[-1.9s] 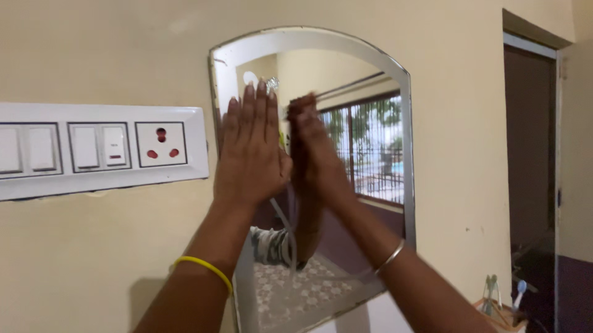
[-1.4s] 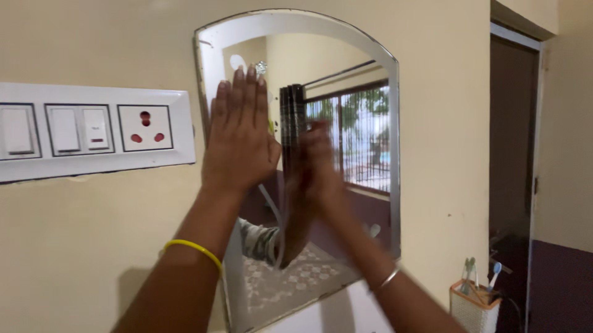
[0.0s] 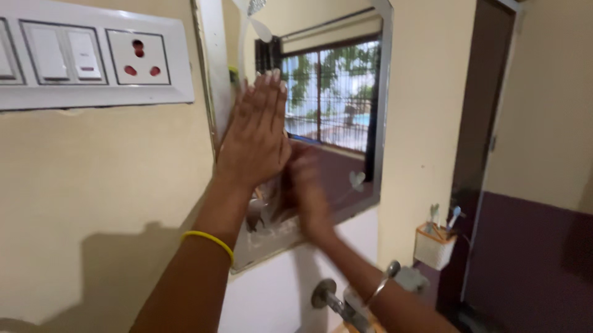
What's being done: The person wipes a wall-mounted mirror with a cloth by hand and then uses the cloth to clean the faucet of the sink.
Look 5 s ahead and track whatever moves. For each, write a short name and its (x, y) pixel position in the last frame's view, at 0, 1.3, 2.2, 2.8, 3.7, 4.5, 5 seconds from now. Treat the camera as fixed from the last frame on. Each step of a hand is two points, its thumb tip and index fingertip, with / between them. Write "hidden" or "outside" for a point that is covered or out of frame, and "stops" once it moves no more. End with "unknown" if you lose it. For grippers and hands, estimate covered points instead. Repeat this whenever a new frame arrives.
dark red cloth: (295, 157) (253, 247) (299, 230) (213, 327) (346, 287) stops
left hand: (283, 134)/(276, 86) (278, 192)/(282, 152) (275, 189)/(282, 150) (255, 228)/(264, 183) (343, 325)/(337, 288) (351, 331)/(343, 290) (348, 330)/(344, 290)
right hand: (304, 187)/(306, 163) (260, 263)/(263, 231) (300, 233)/(317, 212) (212, 329)/(217, 277) (357, 309)/(347, 285) (360, 296)/(345, 288) (360, 299)/(348, 293)

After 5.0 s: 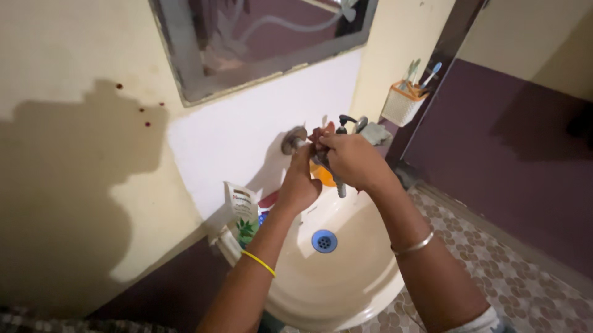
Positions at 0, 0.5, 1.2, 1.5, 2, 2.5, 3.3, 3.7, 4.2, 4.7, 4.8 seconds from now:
dark red cloth: (321, 138) (324, 139) (321, 140) (327, 143) (326, 148) (328, 140) (329, 156) (323, 164) (324, 168) (339, 187) (341, 184)
right hand: (332, 148)/(320, 144) (329, 150)/(321, 142) (325, 153)/(316, 138) (336, 156)/(324, 148) (339, 157)/(323, 148) (338, 146)/(324, 135) (327, 168)/(330, 153) (323, 169)/(324, 153) (325, 172)/(325, 157) (333, 156)/(332, 163) (334, 153)/(335, 162)

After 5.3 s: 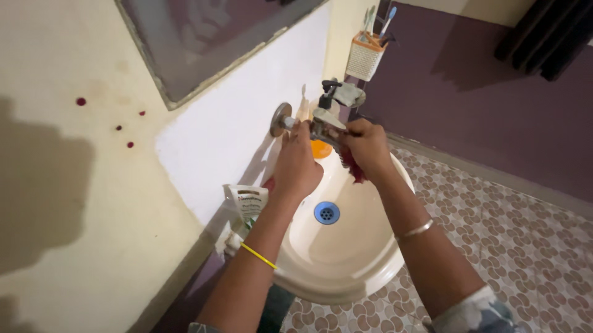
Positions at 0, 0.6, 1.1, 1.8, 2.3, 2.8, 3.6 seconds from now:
dark red cloth: (350, 161) (357, 169) (350, 161) (364, 176) (363, 177) (326, 188) (344, 147)
left hand: (310, 159)/(305, 122) (311, 160)/(307, 127) (314, 162)/(308, 126) (311, 163)/(309, 128) (311, 163)/(307, 126) (351, 114)/(319, 97) (340, 136)/(337, 116)
right hand: (336, 129)/(340, 133) (333, 138)/(338, 135) (334, 135)/(342, 139) (345, 147)/(350, 149) (351, 146)/(350, 148) (328, 150)/(348, 133) (334, 150)/(337, 145)

